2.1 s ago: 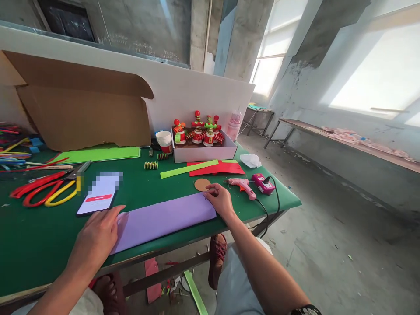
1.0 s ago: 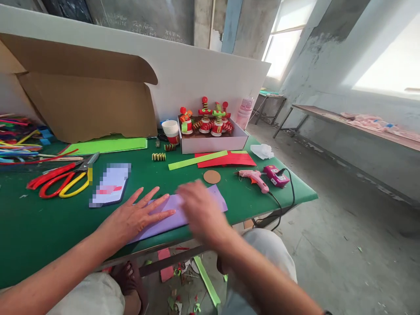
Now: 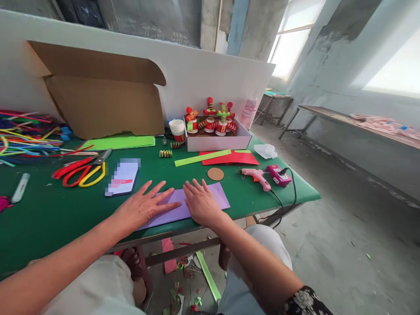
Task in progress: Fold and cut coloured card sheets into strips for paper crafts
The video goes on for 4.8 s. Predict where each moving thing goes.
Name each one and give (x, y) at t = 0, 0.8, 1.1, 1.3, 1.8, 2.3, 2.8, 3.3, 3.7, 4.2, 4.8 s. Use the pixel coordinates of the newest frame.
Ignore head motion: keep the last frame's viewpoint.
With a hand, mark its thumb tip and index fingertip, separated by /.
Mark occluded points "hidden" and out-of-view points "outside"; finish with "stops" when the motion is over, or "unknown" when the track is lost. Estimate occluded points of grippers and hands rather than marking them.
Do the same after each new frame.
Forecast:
left hand: (152, 202)/(178, 204) (181, 209)/(173, 190) (150, 214)/(142, 197) (161, 212)/(154, 194) (176, 206)/(169, 189) (152, 232)/(152, 204) (162, 254)/(158, 215) (162, 247)/(160, 212) (182, 205)/(182, 190) (146, 234)/(142, 205) (109, 212)/(125, 202)
right hand: (188, 198)/(184, 184) (184, 202)/(181, 187) (183, 202)/(181, 186) (182, 204)/(181, 186) (184, 205)/(185, 186) (206, 210)/(211, 186) (156, 262)/(167, 218) (219, 222)/(220, 199) (185, 202)/(187, 186) (218, 202)/(221, 187) (180, 201)/(169, 200)

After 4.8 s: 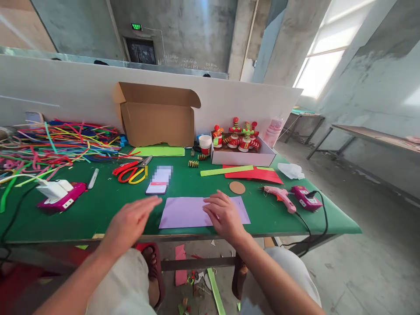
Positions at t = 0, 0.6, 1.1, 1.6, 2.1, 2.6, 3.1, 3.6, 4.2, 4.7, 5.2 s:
red utility knife: (127, 166) (128, 184) (129, 200) (118, 223) (127, 224) (128, 221) (129, 220) (130, 221) (133, 227) (132, 232) (138, 232)
right hand: (205, 208)/(195, 206) (185, 220)/(191, 199) (185, 211)/(191, 194) (175, 210)/(176, 196) unknown

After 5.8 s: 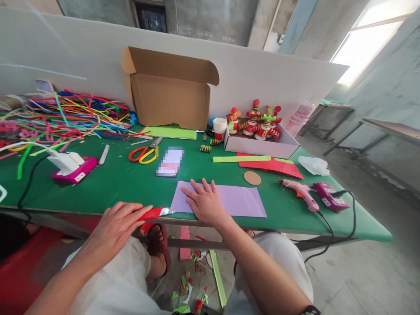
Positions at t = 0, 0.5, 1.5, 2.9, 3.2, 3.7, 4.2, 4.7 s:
red utility knife: (151, 214) (152, 215) (158, 217) (161, 220) (158, 216) (162, 213) (164, 213) (169, 214)
left hand: (136, 222)/(151, 208) (141, 222)/(154, 210) (146, 226)/(157, 212) (153, 226)/(161, 211) (149, 223)/(158, 209) (150, 220)/(163, 206) (150, 220)/(165, 208) (153, 220)/(168, 207)
right hand: (186, 198)/(181, 188) (187, 198)/(183, 187) (208, 200)/(200, 190) (216, 203)/(210, 190) (212, 202)/(209, 189) unknown

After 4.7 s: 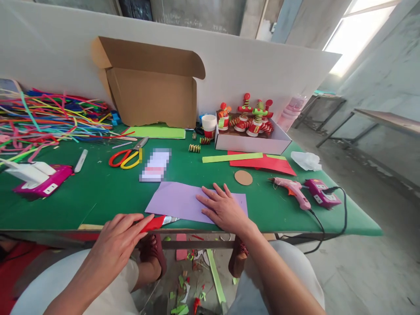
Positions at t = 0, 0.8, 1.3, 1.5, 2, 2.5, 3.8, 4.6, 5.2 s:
purple card sheet, folded into a strip: (197, 204) (195, 204) (195, 203) (195, 204) (194, 206) (191, 206) (191, 208) stops
red utility knife: (154, 223) (162, 228) (174, 226) (173, 229) (179, 229) (185, 233) (208, 238) (222, 242) (233, 244)
left hand: (135, 232)/(152, 216) (146, 236)/(162, 221) (154, 233)/(168, 220) (155, 234)/(170, 221) (157, 236)/(173, 222) (165, 237)/(179, 222) (181, 241)/(193, 227) (191, 244)/(204, 228) (201, 245)/(210, 230)
right hand: (201, 209)/(194, 196) (202, 207)/(194, 196) (202, 207)/(194, 196) (203, 207)/(195, 196) (217, 202)/(208, 194) (222, 210)/(212, 200) (220, 209)/(211, 199) (230, 207)/(222, 197) (230, 207)/(222, 197)

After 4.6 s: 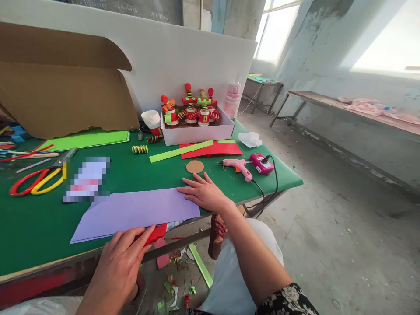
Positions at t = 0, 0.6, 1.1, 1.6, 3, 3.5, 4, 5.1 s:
purple card sheet, folded into a strip: (139, 212) (140, 212) (140, 212) (140, 210) hidden (127, 221) (118, 214) (151, 208)
purple card sheet, flat cut half: hidden hidden hidden hidden (179, 198) (213, 143) (210, 147) (210, 147)
red utility knife: (157, 232) (167, 230) (160, 252) outside hidden outside stops
left hand: (142, 245)/(156, 225) (153, 243)/(164, 225) (141, 258)/(157, 237) outside unknown
right hand: (183, 196)/(176, 189) (183, 196)/(176, 189) (185, 196)/(177, 188) (170, 209)/(163, 194) (185, 201)/(185, 194) (229, 137)/(228, 124) (136, 221)/(129, 186) (198, 193)/(205, 203)

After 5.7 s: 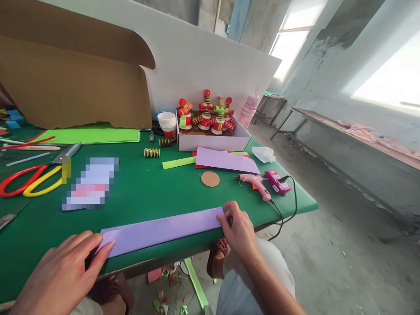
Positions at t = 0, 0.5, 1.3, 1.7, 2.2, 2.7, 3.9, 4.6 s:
purple card sheet, folded into a strip: (164, 229) (162, 230) (171, 225) (172, 224) (165, 228) (168, 226) (165, 228) (173, 225)
left hand: (107, 239)/(100, 254) (106, 238)/(98, 256) (104, 234)/(92, 258) (105, 234)/(94, 255) (88, 245)/(130, 219) (95, 247)/(153, 234) (91, 251)/(147, 236) (167, 259)/(151, 216)
right hand: (219, 214)/(221, 212) (219, 212)/(221, 211) (217, 209)/(222, 210) (218, 209)/(222, 210) (219, 212)/(218, 210) (219, 214)/(202, 205) (192, 251)/(195, 214) (197, 241)/(190, 217)

